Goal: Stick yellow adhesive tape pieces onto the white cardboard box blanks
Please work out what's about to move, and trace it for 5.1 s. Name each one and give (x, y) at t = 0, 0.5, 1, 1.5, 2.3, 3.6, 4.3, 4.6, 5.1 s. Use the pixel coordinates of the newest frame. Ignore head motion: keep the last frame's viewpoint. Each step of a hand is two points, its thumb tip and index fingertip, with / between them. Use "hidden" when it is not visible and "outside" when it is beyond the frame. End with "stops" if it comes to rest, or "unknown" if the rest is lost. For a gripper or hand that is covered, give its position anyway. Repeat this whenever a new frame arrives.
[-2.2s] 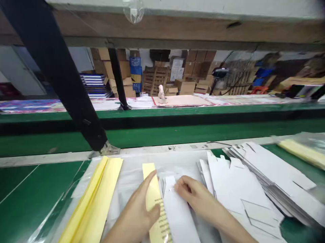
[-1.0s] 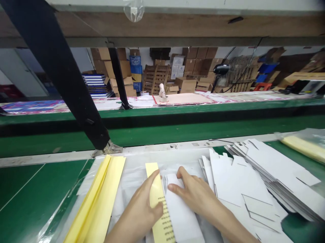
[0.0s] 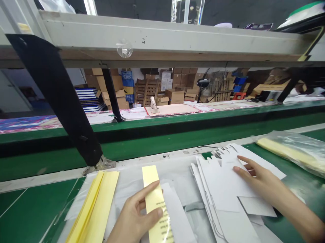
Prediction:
yellow sticker backing strip: (156, 206) (160, 206) (155, 211) (155, 211) (155, 212) (149, 206) (157, 206) (157, 206) (153, 209)
white cardboard box blank: (243, 188) (231, 190) (231, 190) (231, 190) (231, 190) (231, 190) hidden hidden hidden
white cardboard box blank: (177, 217) (177, 217) (177, 217) (177, 217) (177, 217) (194, 212) (231, 191) stops
left hand: (162, 206)/(158, 182) (166, 211)/(161, 183) (161, 209)/(157, 184) (157, 220)/(154, 186) (157, 220)/(154, 186) (153, 198)/(145, 172) (168, 212)/(156, 179) (168, 211)/(156, 179) (159, 211)/(152, 181)
right hand: (238, 163)/(238, 155) (172, 202)/(173, 211) (176, 190)/(177, 197) (170, 185)/(175, 196) (170, 187)/(175, 196) (195, 166)/(198, 172) (166, 200)/(166, 204) (168, 200)/(168, 204) (171, 181)/(174, 190)

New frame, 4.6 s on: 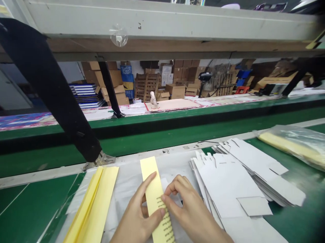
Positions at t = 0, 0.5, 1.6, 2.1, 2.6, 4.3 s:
yellow sticker backing strip: (156, 201) (152, 203) (150, 206) (150, 206) (150, 207) (219, 202)
white cardboard box blank: (177, 206) (177, 206) (177, 206) (177, 206) (172, 213) (250, 181)
stack of white box blanks: (260, 169) (260, 169) (260, 169) (260, 169) (260, 169) (268, 171)
left hand: (167, 206)/(155, 174) (159, 206)/(151, 176) (152, 209)/(149, 179) (151, 210)/(148, 180) (152, 210)/(149, 179) (232, 211)/(184, 179)
right hand: (167, 195)/(167, 199) (171, 177)/(174, 184) (170, 181)/(173, 190) (172, 183)/(173, 184) (172, 179)/(176, 186) (273, 149)/(271, 161)

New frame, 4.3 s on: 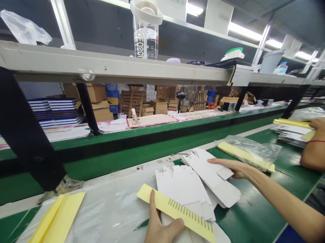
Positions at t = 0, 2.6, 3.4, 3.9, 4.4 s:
yellow sticker backing strip: (176, 211) (71, 204) (101, 210) (105, 209) (108, 207)
stack of white box blanks: (212, 175) (121, 217) (124, 216) stops
left hand: (181, 217)/(152, 194) outside/(25, 187) (98, 200)/(102, 176) unknown
right hand: (214, 156)/(215, 166) (127, 208)/(144, 174) (135, 170)/(135, 170) (117, 202)/(121, 203) (120, 196)/(124, 205)

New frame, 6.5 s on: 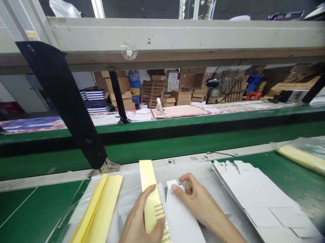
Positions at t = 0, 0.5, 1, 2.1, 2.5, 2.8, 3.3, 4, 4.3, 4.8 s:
white cardboard box blank: (183, 217) (188, 218) (263, 198) stops
left hand: (160, 216)/(153, 186) (159, 203)/(148, 179) (155, 196)/(155, 185) (163, 212)/(153, 183) (161, 211)/(151, 184) (162, 211)/(152, 185) (160, 213)/(152, 185) stops
right hand: (178, 184)/(182, 183) (186, 197)/(184, 187) unknown

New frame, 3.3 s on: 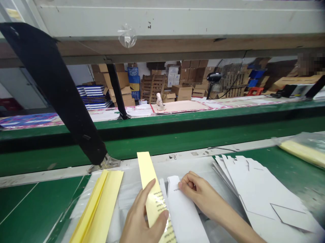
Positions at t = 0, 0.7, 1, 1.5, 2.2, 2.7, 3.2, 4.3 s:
white cardboard box blank: (186, 215) (186, 215) (186, 215) (186, 215) (186, 215) (188, 220) hidden (262, 195)
left hand: (162, 209)/(153, 181) (161, 210)/(153, 182) (162, 210)/(154, 182) (162, 210)/(154, 181) (162, 210)/(154, 182) (158, 194)/(146, 173) (157, 195)/(152, 175) (164, 209)/(155, 179)
right hand: (180, 180)/(186, 191) (181, 180)/(188, 190) (180, 181)/(185, 191) (181, 181)/(185, 191) (178, 183)/(183, 176) (184, 193)/(183, 180) unknown

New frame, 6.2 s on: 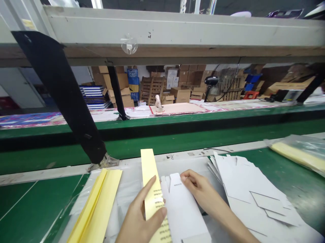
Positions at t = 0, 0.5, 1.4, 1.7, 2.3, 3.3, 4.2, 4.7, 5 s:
white cardboard box blank: (185, 212) (248, 190) (248, 190) (248, 190) (248, 190) (248, 190) hidden hidden hidden
white cardboard box blank: hidden (181, 211) (181, 211) (181, 211) (181, 211) (182, 212) (253, 191) stops
left hand: (164, 203)/(155, 178) (160, 199)/(150, 173) (160, 208)/(155, 176) (158, 205)/(153, 176) (159, 206)/(154, 177) (159, 202)/(152, 175) stops
right hand: (182, 175)/(182, 183) (251, 155)/(254, 150) (176, 177)/(178, 186) (177, 179)/(181, 189) (176, 179)/(180, 189) (177, 180)/(176, 184) (170, 190)/(170, 197) (169, 189)/(170, 198) (178, 177)/(181, 188)

